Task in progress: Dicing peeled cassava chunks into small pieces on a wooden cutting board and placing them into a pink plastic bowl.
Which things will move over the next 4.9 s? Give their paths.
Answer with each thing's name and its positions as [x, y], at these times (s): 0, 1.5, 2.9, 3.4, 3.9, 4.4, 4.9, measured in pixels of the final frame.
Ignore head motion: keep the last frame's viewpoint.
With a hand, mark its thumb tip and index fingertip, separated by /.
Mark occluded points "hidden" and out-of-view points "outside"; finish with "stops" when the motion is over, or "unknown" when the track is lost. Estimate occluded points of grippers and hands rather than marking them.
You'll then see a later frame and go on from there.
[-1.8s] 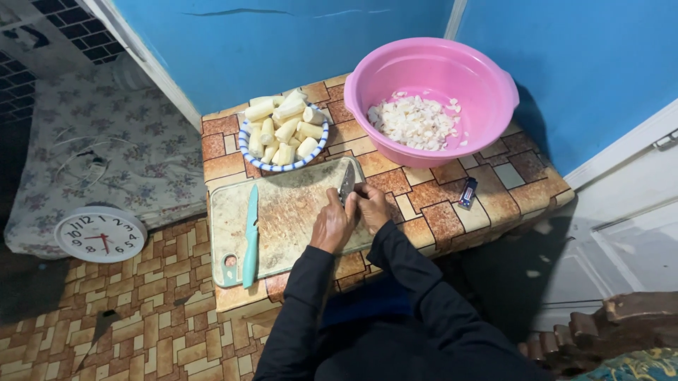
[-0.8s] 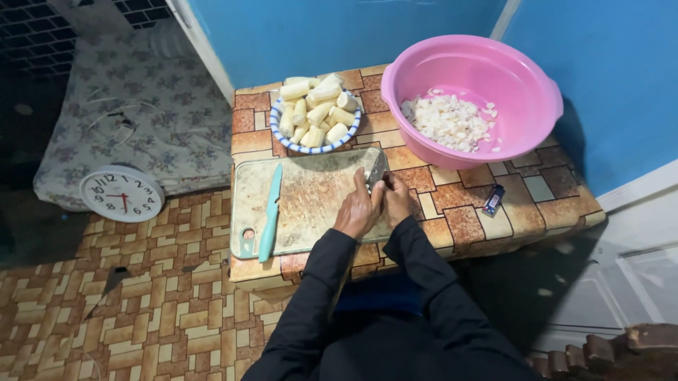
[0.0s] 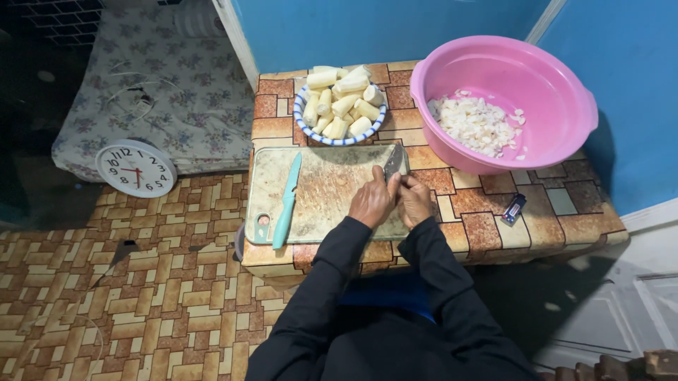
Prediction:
left hand: [400, 175]/[385, 180] [411, 185]/[390, 185] [407, 184]/[388, 186] [406, 173]/[389, 185] [409, 189]/[388, 184] [401, 172]/[385, 181] [391, 162]/[380, 181]

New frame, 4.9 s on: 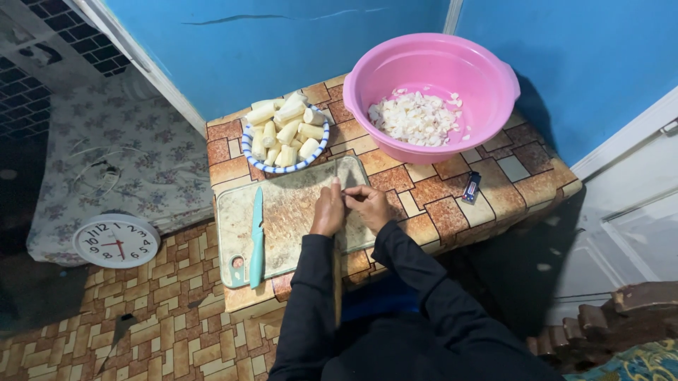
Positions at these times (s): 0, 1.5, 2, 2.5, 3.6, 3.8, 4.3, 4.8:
left hand: [338, 176]/[337, 196] [355, 190]/[347, 196] [351, 185]/[342, 196] [354, 187]/[343, 195] [338, 184]/[337, 195] [337, 184]/[337, 197] [335, 183]/[338, 198] [327, 183]/[333, 198]
right hand: [343, 197]/[345, 189] [351, 189]/[351, 186] [349, 187]/[350, 186] [353, 187]/[353, 187] [344, 190]/[348, 182] [346, 189]/[349, 182] stops

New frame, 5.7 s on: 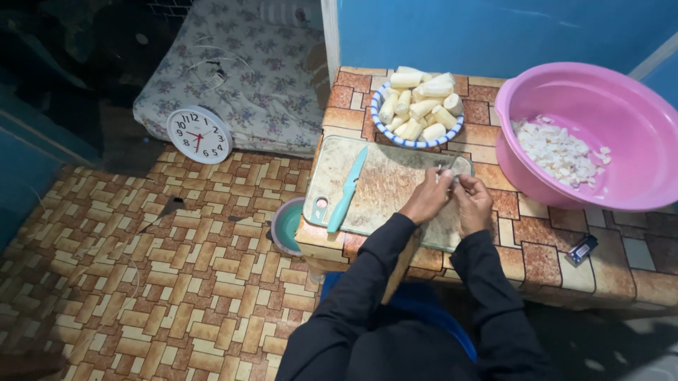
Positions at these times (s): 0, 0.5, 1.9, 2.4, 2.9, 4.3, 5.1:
large knife with wooden handle: [449, 169] [462, 174] [457, 175] [468, 179] [453, 171] stops
left hand: [451, 170]/[441, 173] [464, 185]/[447, 183] [461, 183]/[446, 169] [476, 188]/[457, 182] [459, 175]/[442, 188] [458, 172]/[443, 184] [465, 180]/[444, 188]
right hand: [455, 181]/[461, 177] [458, 179]/[456, 181] [452, 182]/[455, 176] [453, 183]/[454, 180] [445, 187]/[448, 181] stops

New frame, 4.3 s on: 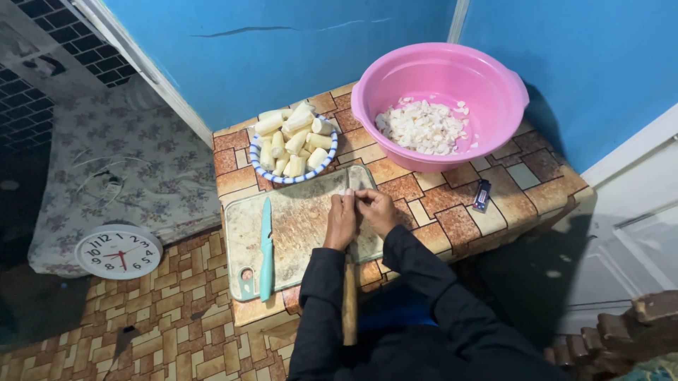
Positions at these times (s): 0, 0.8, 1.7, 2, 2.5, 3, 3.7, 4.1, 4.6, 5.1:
left hand: [350, 188]/[348, 201] [358, 192]/[350, 204] [367, 196]/[355, 207] [359, 192]/[353, 206] [348, 200]/[343, 199] [365, 203]/[348, 197] [358, 202]/[349, 207] stops
right hand: [355, 200]/[353, 192] [353, 202]/[353, 197] [358, 195]/[357, 193] [355, 197]/[355, 196] [358, 196]/[357, 191] [357, 204]/[356, 201] [356, 212]/[359, 214] [354, 209]/[357, 212] [352, 211]/[356, 209] [351, 213]/[354, 213]

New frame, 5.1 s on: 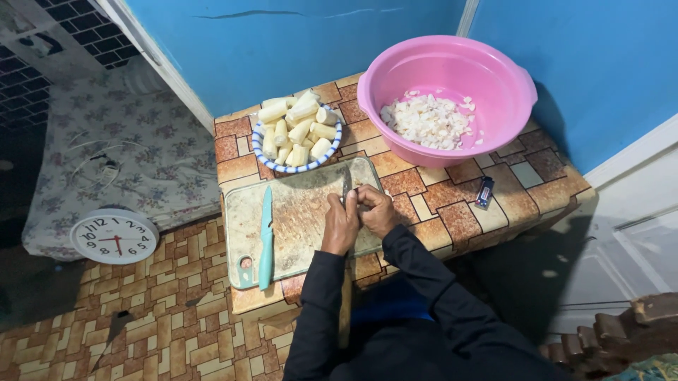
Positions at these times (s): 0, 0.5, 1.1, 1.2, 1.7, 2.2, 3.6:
large knife with wooden handle: [346, 186] [346, 189] [348, 189] [348, 188] [344, 193] [323, 214] [344, 194]
left hand: [353, 192]/[346, 203] [341, 198]/[353, 199] [342, 196]/[346, 200] [346, 197]/[349, 204] [343, 190]/[351, 203] [313, 196]/[335, 198] [343, 201]/[350, 182]
right hand: [350, 205]/[353, 204] [352, 199]/[355, 196] [349, 204]/[353, 199] [349, 205]/[354, 200] [355, 200]/[351, 196] [378, 182]/[376, 176] [357, 190]/[351, 183]

